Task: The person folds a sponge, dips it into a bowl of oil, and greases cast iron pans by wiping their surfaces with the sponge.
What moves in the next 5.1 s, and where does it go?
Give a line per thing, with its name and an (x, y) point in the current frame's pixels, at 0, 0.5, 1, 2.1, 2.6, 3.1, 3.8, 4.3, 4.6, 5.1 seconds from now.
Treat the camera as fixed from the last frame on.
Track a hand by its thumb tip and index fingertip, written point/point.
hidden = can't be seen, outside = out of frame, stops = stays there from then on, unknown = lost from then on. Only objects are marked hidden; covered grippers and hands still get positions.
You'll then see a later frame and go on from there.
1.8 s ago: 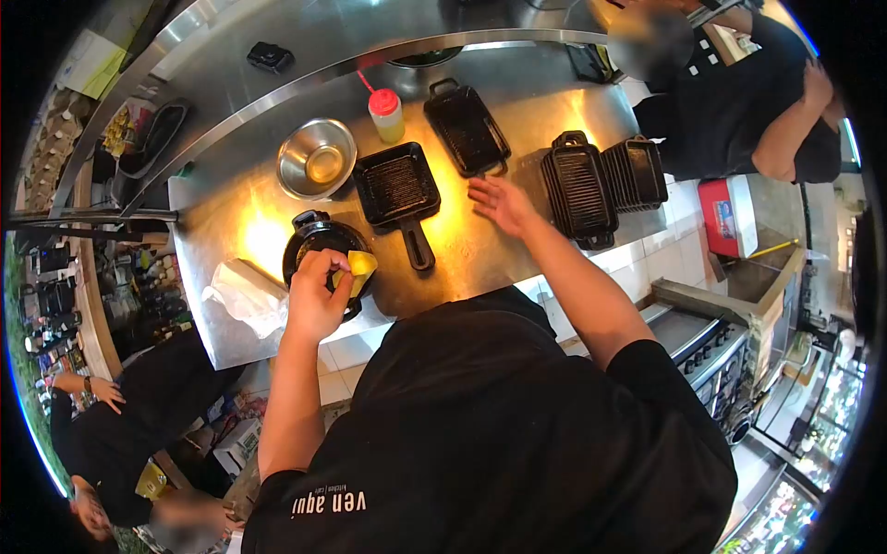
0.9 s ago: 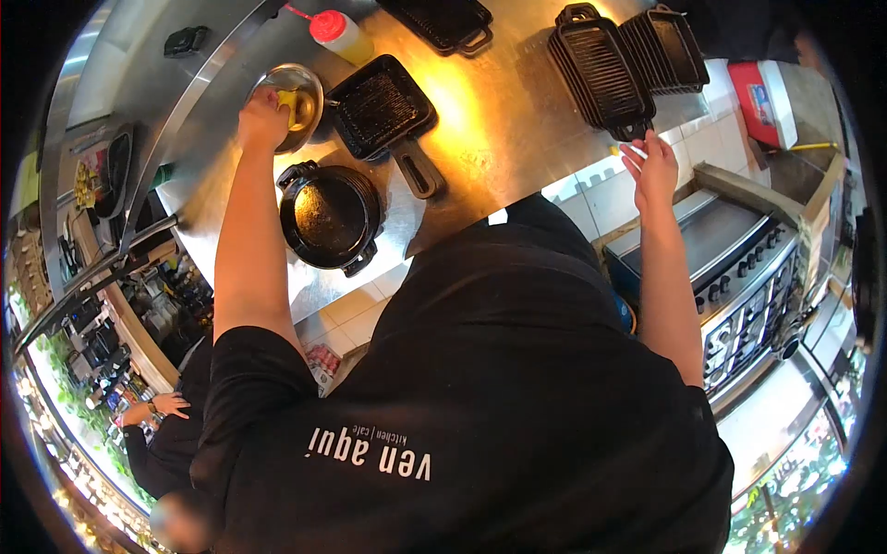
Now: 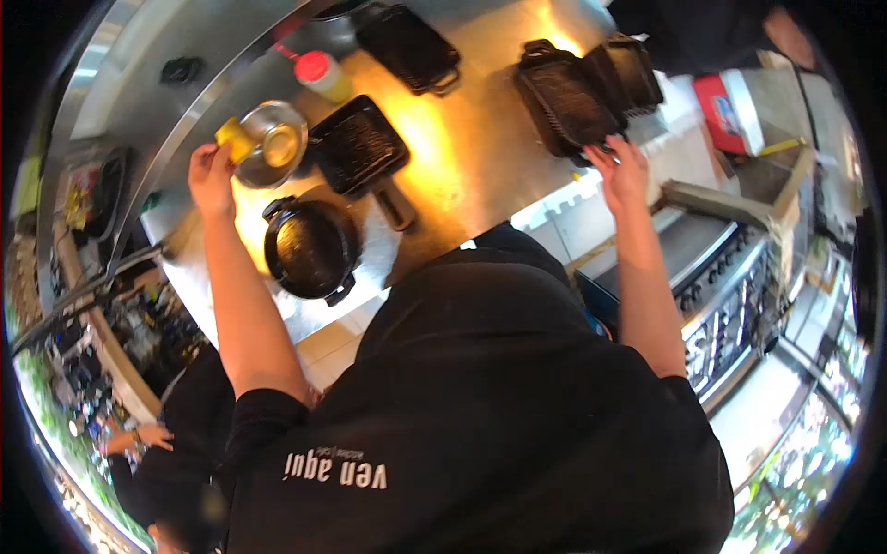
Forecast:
yellow sponge: (234, 140) (263, 141) (471, 114) (478, 129) (506, 141) (499, 169) (512, 132) (521, 144) (522, 158) (521, 154)
rectangular cast iron grill pan: (572, 101) (488, 163) (486, 151) (500, 148) stops
left hand: (226, 144)/(217, 146) (250, 146)/(239, 139) (473, 125)/(467, 112) (466, 125)/(477, 126) (495, 133)/(504, 131) (488, 156)/(499, 154) (505, 153)/(510, 143) (515, 162)/(514, 156) (508, 168)/(513, 158) (506, 176)/(515, 160)
right hand: (612, 141)/(611, 138) (552, 186)/(555, 187) (518, 188)/(517, 190) (537, 190)/(536, 172) (537, 191)/(535, 172) (538, 189)/(535, 172) (538, 191)/(536, 172) (537, 190)/(535, 171) (538, 189)/(538, 169) (540, 189)/(546, 169)

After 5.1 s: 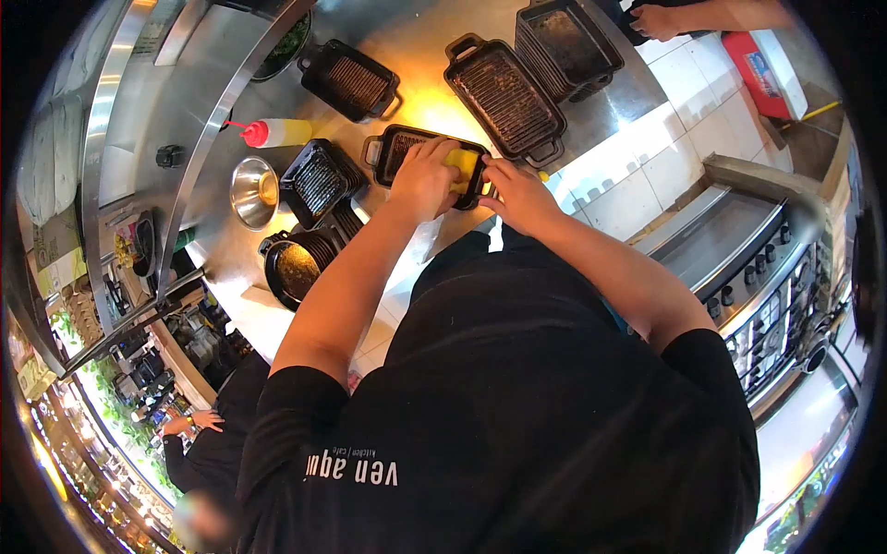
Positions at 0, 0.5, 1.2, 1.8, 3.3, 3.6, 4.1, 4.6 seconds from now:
yellow sponge: (462, 166) (412, 143) (415, 145) (417, 146) (210, 302) (202, 309) (193, 309) (210, 260)
rectangular cast iron grill pan: (430, 166) (435, 167) (429, 167) (432, 169) (317, 195) (337, 186) (427, 159) (451, 167)
left hand: (448, 193)/(455, 174) (417, 152)/(408, 138) (458, 172)/(464, 168) (414, 148)/(414, 143) (184, 322)/(175, 270) (172, 327)/(172, 270) (162, 319)/(173, 271) (180, 278)/(193, 240)
right hand: (484, 201)/(489, 178) (484, 202)/(488, 177) (481, 204)/(484, 165) (481, 204)/(483, 164) (423, 377)/(450, 342) (467, 360)/(466, 324) (486, 200)/(479, 196) (492, 208)/(496, 212)

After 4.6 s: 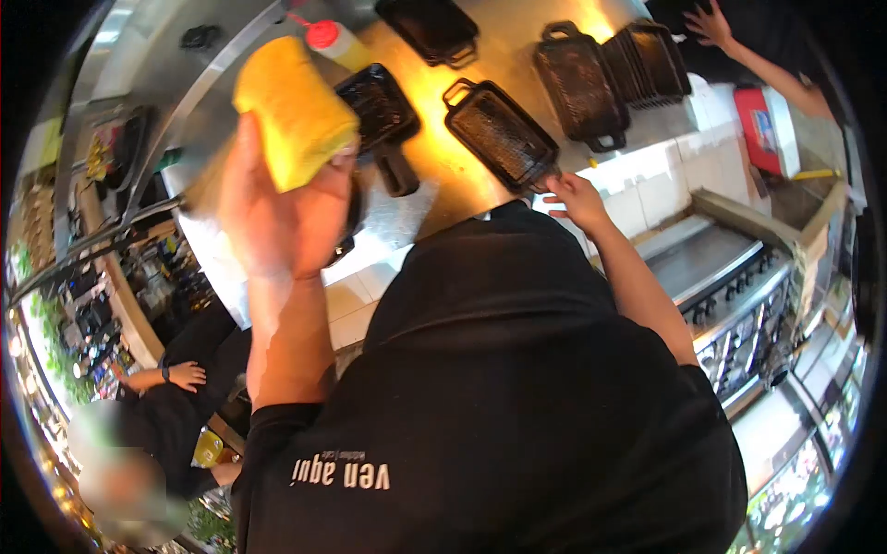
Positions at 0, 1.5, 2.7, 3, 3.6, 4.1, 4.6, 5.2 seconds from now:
yellow sponge: (294, 114) (288, 155) (482, 116) (502, 108) (500, 103) (523, 127) (545, 152) hidden
left hand: (231, 128)/(277, 79) (242, 163)/(267, 121) (487, 108)/(474, 95) (497, 90)/(483, 94) (500, 89)/(488, 92) (557, 161)/(555, 159) (544, 155)/(544, 155) (510, 104)/(505, 101)
right hand: (548, 180)/(547, 185) (524, 146)/(526, 145) (605, 217)/(611, 200) (555, 192)/(552, 178) (568, 190)/(551, 174) (570, 187)/(554, 172) (577, 181)/(559, 162) (564, 176)/(557, 149)

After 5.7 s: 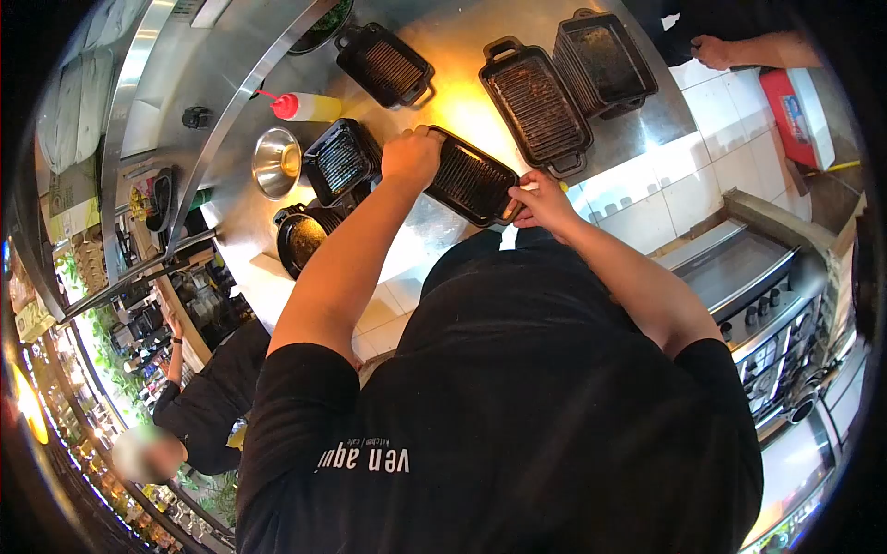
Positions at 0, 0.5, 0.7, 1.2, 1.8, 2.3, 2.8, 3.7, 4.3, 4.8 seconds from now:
yellow sponge: hidden (444, 158) (439, 142) hidden hidden hidden hidden (410, 122) (455, 169) (426, 168)
left hand: (434, 145)/(428, 141) (437, 172)/(440, 156) (434, 153)/(436, 148) (425, 184)/(419, 186) (457, 210)/(457, 211) (432, 149)/(426, 153) (427, 178)/(421, 182) (401, 131)/(410, 123) (444, 174)/(455, 164) (413, 169)/(423, 169)
right hand: (514, 188)/(514, 186) (507, 193)/(505, 207) (507, 191)/(505, 207) (507, 181)/(504, 198) (505, 182)/(503, 200) (502, 186)/(499, 204) (497, 176)/(497, 192) (507, 201)/(503, 200) (506, 201)/(505, 202) (506, 199)/(511, 203)

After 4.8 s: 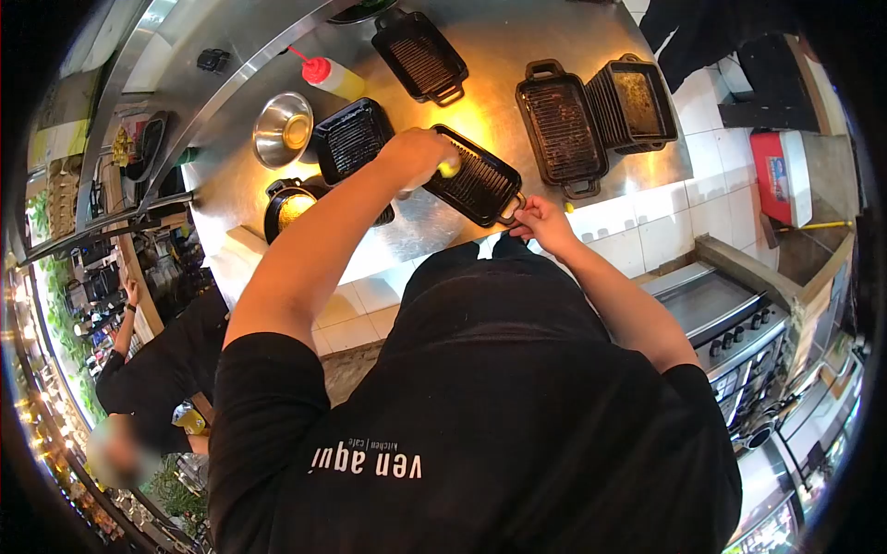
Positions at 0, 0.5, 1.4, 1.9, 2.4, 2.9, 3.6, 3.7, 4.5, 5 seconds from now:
yellow sponge: (448, 165) (391, 162) (316, 237) (315, 232) (262, 157) (291, 126) (255, 132) (252, 131) (239, 141) (242, 179)
rectangular cast iron grill pan: (466, 176) (461, 174) (410, 54) (414, 53) (412, 77) stops
rectangular cast iron grill pan: (561, 129) (561, 129) (561, 129) (561, 129) (561, 129) (561, 129) (564, 129) (562, 130) (481, 191) (480, 184)
left hand: (436, 163)/(444, 165) (381, 168)/(391, 159) (307, 244)/(309, 235) (306, 242)/(307, 231) (258, 162)/(255, 154) (284, 126)/(283, 117) (253, 130)/(248, 125) (244, 129)/(239, 127) (231, 145)/(232, 142) (238, 180)/(234, 183)
right hand: (515, 210)/(519, 214) (513, 203)/(513, 198) (440, 76)/(447, 73) (438, 87)/(464, 86) (432, 121)/(435, 130) (537, 230)/(538, 228) (586, 171)/(590, 170) (580, 175)/(587, 172) (529, 220)/(532, 218) (545, 241)/(543, 233)

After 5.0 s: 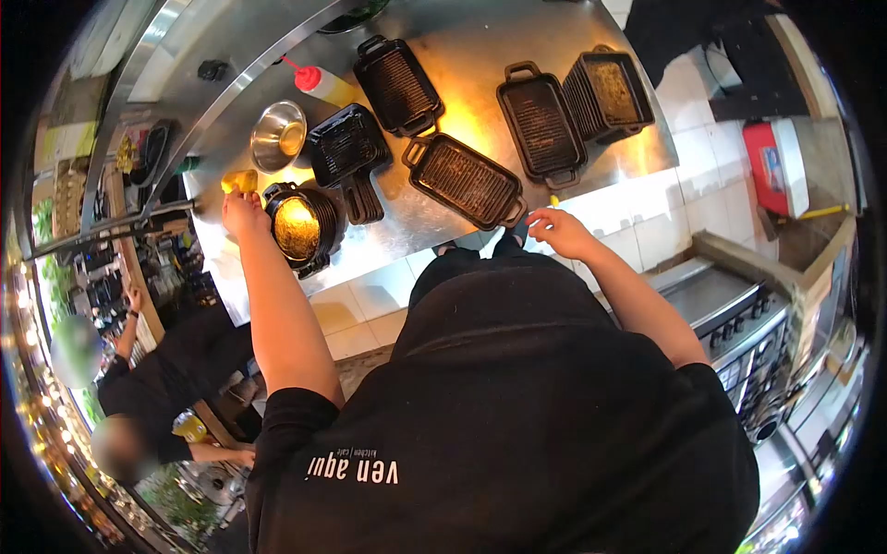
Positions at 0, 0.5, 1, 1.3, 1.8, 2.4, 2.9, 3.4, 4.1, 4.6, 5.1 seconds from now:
yellow sponge: (240, 183) (327, 169) (424, 167) (445, 192) (444, 179) (488, 179) (486, 174) (461, 166) (432, 154) (453, 154) (452, 150)
left hand: (236, 184)/(232, 186) (319, 174)/(309, 168) (417, 177)/(413, 155) (435, 194)/(445, 190) (432, 179)/(439, 178) (477, 174)/(490, 170) (475, 172)/(487, 169) (455, 166)/(450, 154) (432, 169)/(435, 157) (453, 151)/(442, 146) (442, 145)/(437, 143)
right hand: (531, 233)/(530, 226) (529, 226)/(524, 216) (514, 223)/(504, 206) (514, 229)/(520, 218) stops

